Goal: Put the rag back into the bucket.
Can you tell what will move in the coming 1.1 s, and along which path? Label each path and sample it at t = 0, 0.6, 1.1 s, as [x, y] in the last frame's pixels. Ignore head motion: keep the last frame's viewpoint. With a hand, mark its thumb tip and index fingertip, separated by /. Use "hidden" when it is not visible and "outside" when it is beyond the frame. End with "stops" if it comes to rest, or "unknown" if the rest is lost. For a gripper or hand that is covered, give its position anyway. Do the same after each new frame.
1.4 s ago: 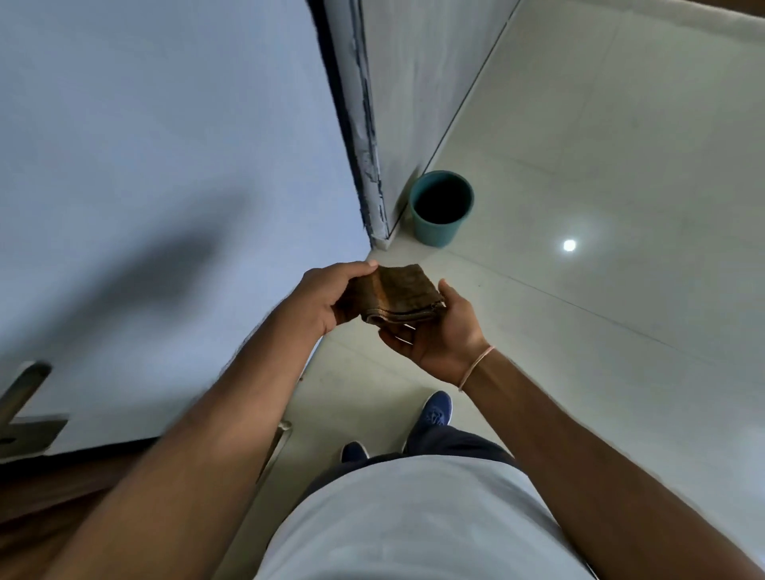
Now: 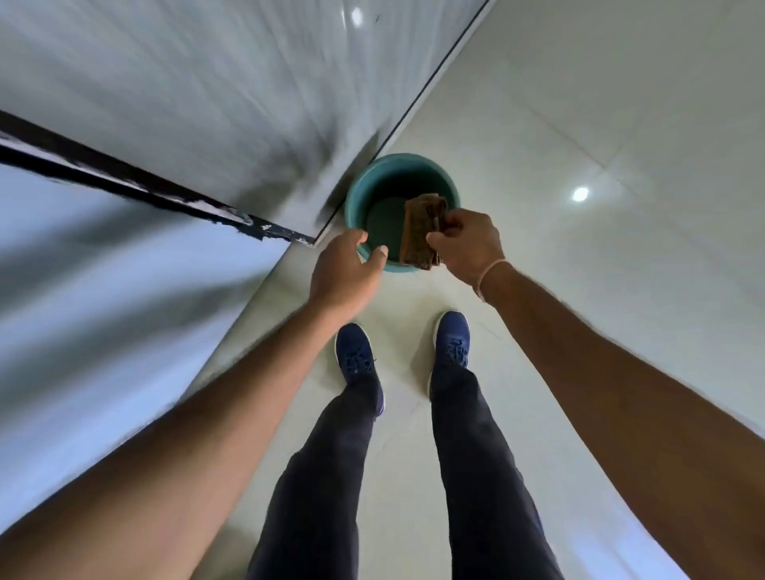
folded brown rag: [421, 231] [383, 213] [388, 221]
left hand: [381, 246]/[367, 237] [379, 241]/[356, 216] [377, 240]/[356, 213]
right hand: [432, 237]/[431, 234] [397, 209]/[395, 203] [405, 228]/[398, 217]

